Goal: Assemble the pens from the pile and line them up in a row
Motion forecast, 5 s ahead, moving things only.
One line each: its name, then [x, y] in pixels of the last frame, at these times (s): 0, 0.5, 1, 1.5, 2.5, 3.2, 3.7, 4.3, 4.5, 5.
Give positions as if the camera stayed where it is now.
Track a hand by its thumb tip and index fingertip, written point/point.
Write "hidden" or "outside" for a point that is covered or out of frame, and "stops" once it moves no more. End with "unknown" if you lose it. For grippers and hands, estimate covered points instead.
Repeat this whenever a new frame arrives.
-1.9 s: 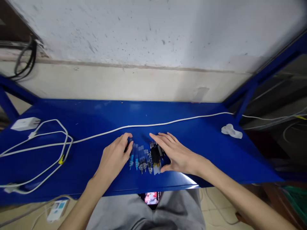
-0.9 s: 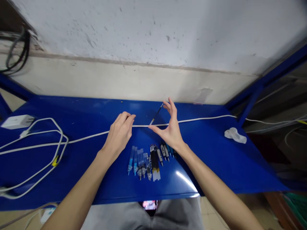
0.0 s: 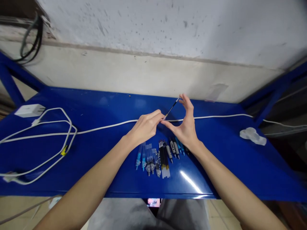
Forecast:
black ink refill: [171, 109] [173, 109] [173, 113] [164, 116] [163, 118] hidden hidden [155, 118] [157, 118] [159, 120]
left hand: [159, 120]/[165, 123] [163, 121]/[166, 124] [166, 123]/[166, 126] [162, 118]/[162, 119] [161, 120]/[160, 120] [164, 124]/[166, 125] [162, 122]/[164, 122] [151, 117]/[154, 121] [152, 118]/[156, 122] [154, 119]/[157, 123]
right hand: [162, 124]/[183, 96] [165, 123]/[172, 105] [167, 122]/[171, 109] [172, 116]/[171, 113] [168, 118]/[168, 117] [164, 122]/[167, 129] [164, 122]/[164, 128] [172, 128]/[169, 126] [167, 154]/[163, 146] [157, 158]/[157, 152]

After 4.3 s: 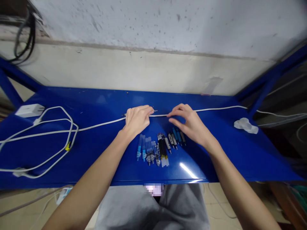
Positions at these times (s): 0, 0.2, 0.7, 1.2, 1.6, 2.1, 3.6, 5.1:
black ink refill: [154, 111] [156, 112] [158, 113] [157, 114] [158, 115] [161, 115] [162, 114] hidden
left hand: [150, 111]/[153, 115] [151, 112]/[155, 115] [153, 113]/[156, 117] [152, 113]/[155, 117] [153, 114]/[156, 118] [158, 115]/[159, 118] [160, 114]/[164, 113] [159, 114]/[161, 113]
right hand: [170, 120]/[167, 118] [167, 144]/[162, 137] [157, 149]/[157, 143] [156, 140]/[157, 145] [159, 115]/[158, 115] [163, 114]/[162, 116] [164, 113]/[166, 115] [181, 131]/[178, 116]

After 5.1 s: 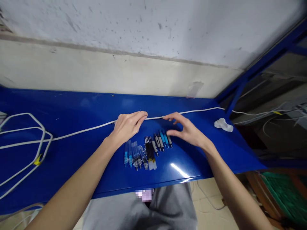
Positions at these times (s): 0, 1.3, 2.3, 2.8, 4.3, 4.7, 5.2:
gray pen grip section: [169, 139] [154, 116] [153, 112] [152, 112] [149, 115] [147, 118] hidden
left hand: [145, 117]/[147, 116] [149, 119]/[151, 120] [144, 114]/[145, 114] [144, 113]/[144, 113] [144, 116]/[144, 117] [145, 118]/[146, 117] [154, 123]/[159, 108]
right hand: [165, 133]/[163, 119] [159, 106]/[155, 114] [158, 107]/[154, 109] [156, 109]/[153, 110] [153, 114]/[150, 112] [149, 118]/[146, 115] [152, 114]/[152, 121]

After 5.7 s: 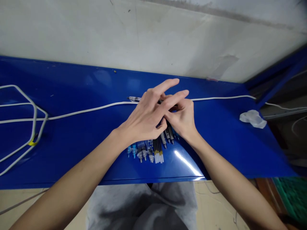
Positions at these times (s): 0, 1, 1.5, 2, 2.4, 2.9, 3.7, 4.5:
clear pen barrel: [138, 100] [150, 95] [150, 96] [155, 98] [152, 99] [152, 99] stops
gray pen grip section: hidden [175, 96] [175, 96] [179, 100] [174, 99] [174, 102] stops
left hand: [170, 116]/[190, 94] [153, 97]/[151, 98] [154, 97]/[153, 98] [157, 99]/[154, 99] [159, 102]/[153, 100] [159, 103]/[154, 100] [158, 104]/[155, 101] [159, 103]/[155, 102]
right hand: [157, 105]/[155, 103] [165, 96]/[165, 92] [165, 96]/[165, 95] [172, 93]/[169, 107] [162, 98]/[164, 101] [161, 98]/[169, 109] stops

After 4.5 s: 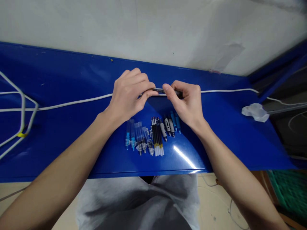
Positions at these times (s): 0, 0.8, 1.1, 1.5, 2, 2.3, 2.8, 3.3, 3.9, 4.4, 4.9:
gray pen grip section: [176, 93] [176, 93] [176, 92] [177, 93] [177, 92] [171, 89] [174, 86] stops
left hand: [160, 92]/[156, 92] [160, 92]/[156, 93] [161, 93]/[156, 93] [160, 92]/[156, 92] [159, 91]/[158, 89] [157, 89]/[155, 87] [156, 90]/[152, 90] [157, 91]/[153, 91] [157, 90]/[152, 89] [155, 89]/[152, 89] [155, 88]/[152, 88]
right hand: [162, 85]/[172, 101] [162, 85]/[172, 101] [163, 85]/[172, 101] [164, 84]/[171, 100] [164, 85]/[169, 99] [165, 87]/[162, 92] [168, 85]/[167, 90] [167, 87]/[167, 91] stops

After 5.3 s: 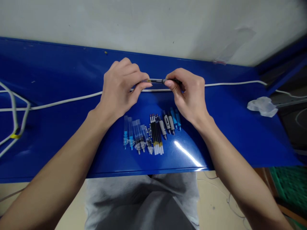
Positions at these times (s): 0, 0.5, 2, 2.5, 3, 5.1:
clear pen barrel: [151, 80] [151, 80] [151, 80] [150, 88] [148, 95] [147, 97]
gray pen grip section: [172, 81] [172, 81] [168, 82] [165, 88] [164, 95] [164, 97]
left hand: [152, 82]/[150, 84] [152, 81]/[149, 82] [155, 86]/[148, 82] [152, 84]/[150, 83] [145, 87]/[150, 87] unknown

